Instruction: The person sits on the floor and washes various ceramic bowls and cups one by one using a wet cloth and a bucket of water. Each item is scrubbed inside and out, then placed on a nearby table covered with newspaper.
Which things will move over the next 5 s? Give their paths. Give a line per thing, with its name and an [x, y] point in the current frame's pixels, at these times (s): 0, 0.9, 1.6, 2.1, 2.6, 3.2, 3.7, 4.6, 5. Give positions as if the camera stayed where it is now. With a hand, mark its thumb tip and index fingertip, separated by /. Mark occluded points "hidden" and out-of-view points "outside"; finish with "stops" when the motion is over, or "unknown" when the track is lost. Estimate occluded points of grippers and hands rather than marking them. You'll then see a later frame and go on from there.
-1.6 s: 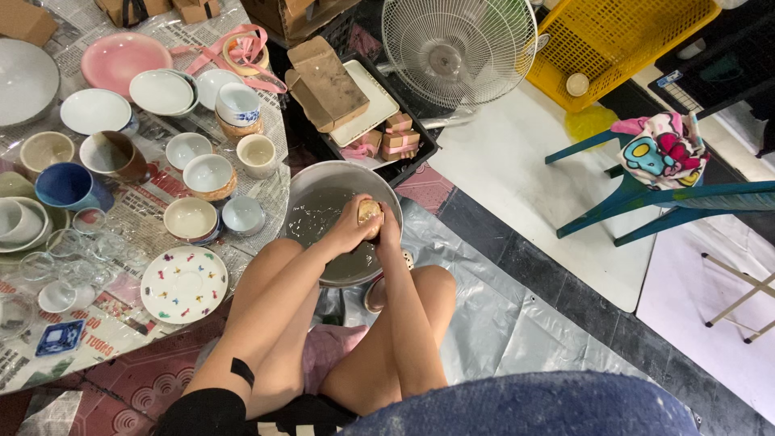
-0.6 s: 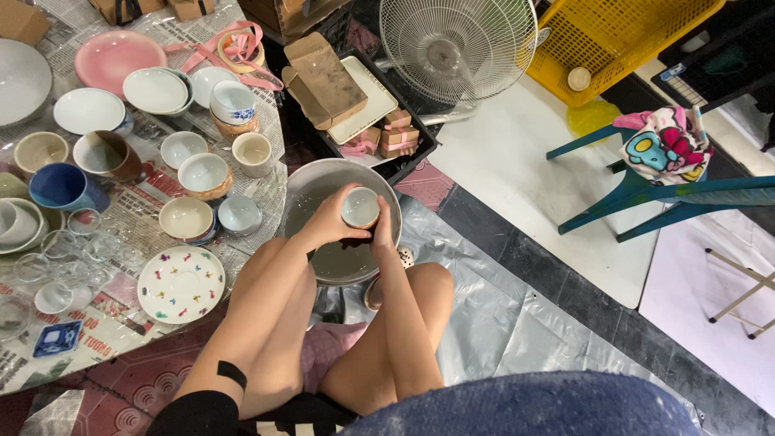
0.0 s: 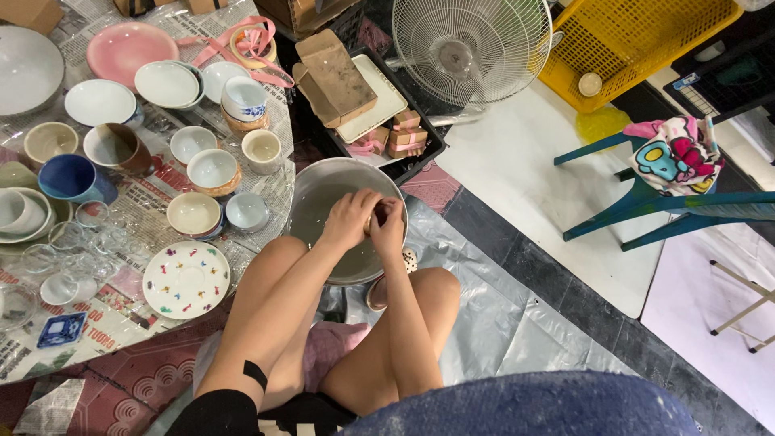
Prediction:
small tan teacup with white interior: [374, 218] [369, 219] [304, 204] [159, 196] [171, 202] stops
dark red washcloth: [380, 214] [371, 243] [378, 237] [367, 255] [361, 243] [353, 234] [357, 227] [400, 226] [415, 230]
brown and white ceramic cup: [116, 148] [116, 148] [116, 148] [116, 148] [116, 148] [139, 147] [147, 151] [377, 195] [374, 226]
left hand: [363, 221]/[376, 195] [368, 203]/[372, 193] [330, 224]/[294, 177] [170, 226]/[147, 169] [167, 190]/[167, 165] [189, 206]/[177, 140] [174, 176]/[121, 140] [386, 213]/[371, 175] [376, 236]/[364, 209]
right hand: [374, 215]/[384, 203] [373, 228]/[366, 225] [379, 228]/[392, 213] [372, 229]/[386, 218] [357, 247]/[373, 212] [349, 224]/[370, 204] [357, 216]/[378, 200] [408, 217]/[414, 214] [415, 227]/[430, 221]

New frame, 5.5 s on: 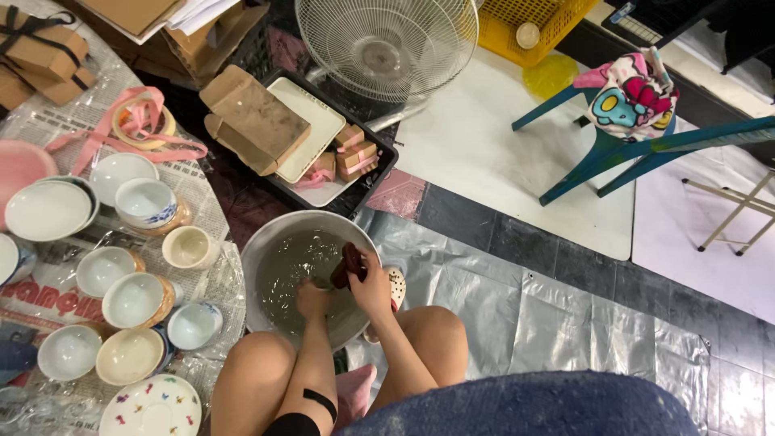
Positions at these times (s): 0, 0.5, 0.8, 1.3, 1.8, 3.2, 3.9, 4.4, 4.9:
dark red washcloth: [349, 265] [351, 267] [347, 273] [331, 278] [328, 290] [315, 258] [327, 274] [328, 269] [328, 264]
brown and white ceramic cup: [318, 287] [298, 273] [304, 280] [302, 279] [308, 291] [294, 292] [303, 299] [300, 296] [284, 289]
left hand: [338, 285]/[308, 276] [323, 262]/[287, 248] [329, 273]/[297, 240] [316, 279]/[295, 239] [313, 301]/[305, 253] [295, 303]/[281, 261] [292, 295]/[302, 259] [302, 302]/[298, 258] [297, 293]/[279, 250]
right hand: [352, 270]/[361, 247] [353, 260]/[369, 249] [350, 262]/[367, 251] [341, 254]/[346, 251] [317, 275]/[339, 256] [328, 248]/[318, 255] [333, 250]/[298, 266] [323, 247]/[308, 249] [341, 244]/[338, 243]

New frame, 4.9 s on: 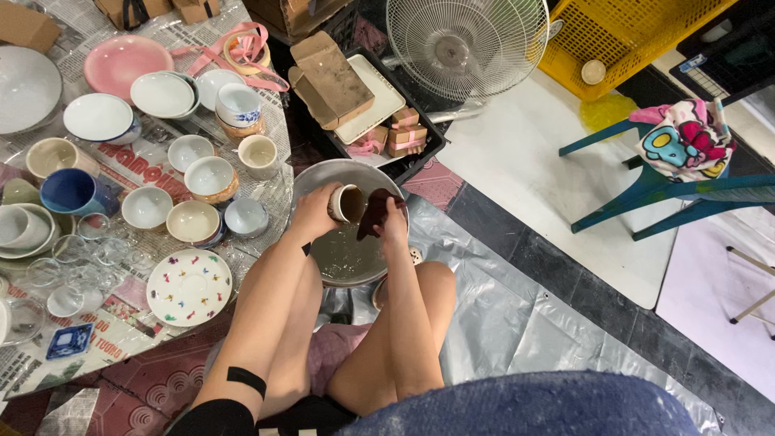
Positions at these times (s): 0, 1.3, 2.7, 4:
dark red washcloth: [373, 214] [360, 197] [379, 223] [370, 213]
brown and white ceramic cup: [346, 203] [353, 225] [361, 201] [342, 203]
left hand: [346, 226]/[340, 185] [361, 202]/[361, 233] [378, 221]/[363, 182] [336, 179]/[360, 206]
right hand: [389, 199]/[385, 200] [375, 194]/[367, 195] [375, 203]/[370, 203] [386, 201]/[377, 209]

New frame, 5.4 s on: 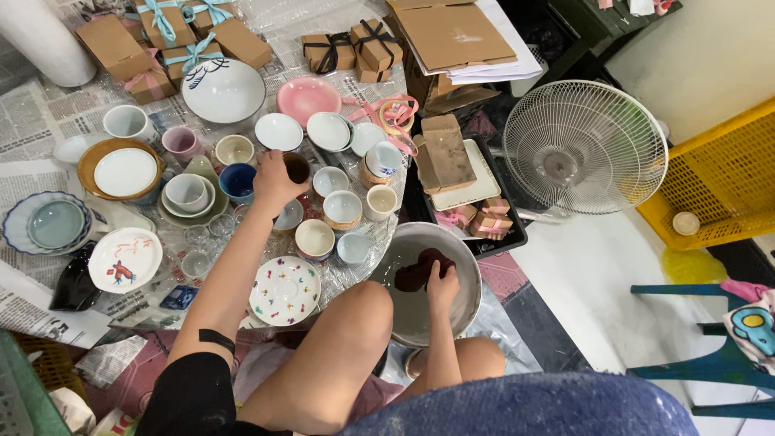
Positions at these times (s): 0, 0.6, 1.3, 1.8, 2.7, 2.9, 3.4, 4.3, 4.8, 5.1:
dark red washcloth: [421, 270] [420, 263] [418, 256] [417, 254] [416, 268] [427, 280] [433, 293] [411, 273] [412, 272] [413, 258]
white ceramic lid with knob: [328, 130] [328, 130] [342, 117] [329, 100] [404, 187] [435, 238] [342, 134] [327, 127] [332, 132] [332, 132]
white saucer with blue rim: [279, 132] [279, 132] [279, 132] [279, 132] [279, 132] [279, 132] [279, 132] [279, 132] [289, 127] [295, 108]
left hand: [309, 184]/[281, 157] [318, 157]/[318, 136] [326, 133]/[325, 126] [318, 117]/[312, 109] [375, 197]/[377, 191] [416, 247]/[411, 241] [334, 141]/[327, 140] [324, 148]/[324, 143] [306, 150]/[269, 105] [312, 136]/[274, 85]
right hand: [437, 261]/[443, 266] [437, 252]/[441, 253] [432, 250]/[438, 249] [430, 249]/[436, 248] [449, 252]/[443, 254] [465, 263]/[449, 250] [448, 269]/[444, 269] [423, 256]/[434, 254] [421, 257]/[433, 252] [426, 254]/[435, 246]

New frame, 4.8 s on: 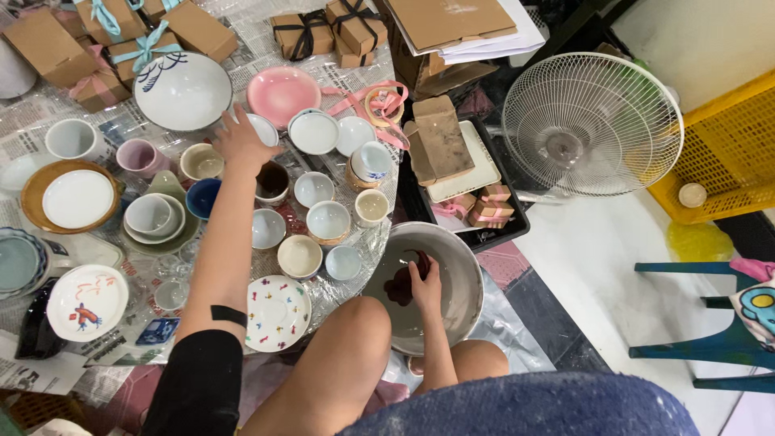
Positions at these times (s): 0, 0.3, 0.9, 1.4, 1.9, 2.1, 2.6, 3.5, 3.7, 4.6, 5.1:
dark red washcloth: [403, 281] [404, 267] [416, 291] [425, 310] [431, 292] [431, 292] [431, 292] [423, 270] [429, 278] [426, 288] [461, 276]
white saucer with blue rim: [257, 132] [260, 117] [448, 289] [446, 277] [407, 277] [413, 277] [427, 275] [413, 264] [422, 269] [439, 266] [429, 270]
left hand: [280, 153]/[233, 103] [284, 141]/[234, 84] [445, 315]/[444, 254] [450, 272]/[440, 245] [414, 229]/[408, 219] [423, 233]/[418, 224] [422, 247]/[414, 247] [415, 256]/[410, 254] [422, 265]/[421, 259] [431, 263]/[428, 256] [433, 261]/[425, 253]
right hand: [412, 263]/[425, 255] [417, 260]/[427, 250] [457, 286]/[436, 275] [449, 279]/[456, 277] [405, 279]/[409, 271] [399, 285]/[406, 289] [437, 265]/[423, 285] [422, 277]/[423, 266] [427, 279]/[441, 269] [436, 281]/[444, 275] [474, 279]/[469, 269]

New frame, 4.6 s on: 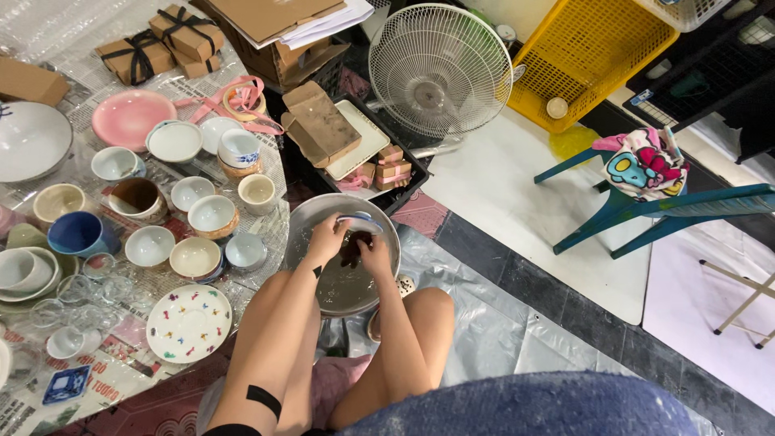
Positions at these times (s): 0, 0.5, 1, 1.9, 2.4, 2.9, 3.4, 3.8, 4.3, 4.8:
dark red washcloth: [354, 248] [378, 225] [356, 245] [356, 272] [366, 263] [375, 254] [359, 262] [361, 259] [359, 256] [347, 251]
white saucer with blue rim: [358, 224] [350, 231] [349, 253] [348, 243] [349, 235] [280, 204] [188, 241] [198, 248] stops
left hand: [349, 223]/[345, 218] [347, 219]/[342, 217] [348, 223]/[353, 232] [359, 229]/[341, 252] [369, 235]/[331, 223] [307, 225]/[252, 173] [218, 252]/[166, 214] [226, 264]/[175, 218] [129, 171]/[119, 162] [115, 171]/[102, 167]
right hand: [358, 238]/[366, 230] [388, 223]/[382, 216] [353, 231]/[347, 224] [367, 233]/[362, 232] [374, 234]/[365, 235] [400, 228]/[391, 230] [381, 229]/[371, 234] [375, 231]/[372, 234] [370, 231]/[368, 234] [358, 233]/[356, 236]

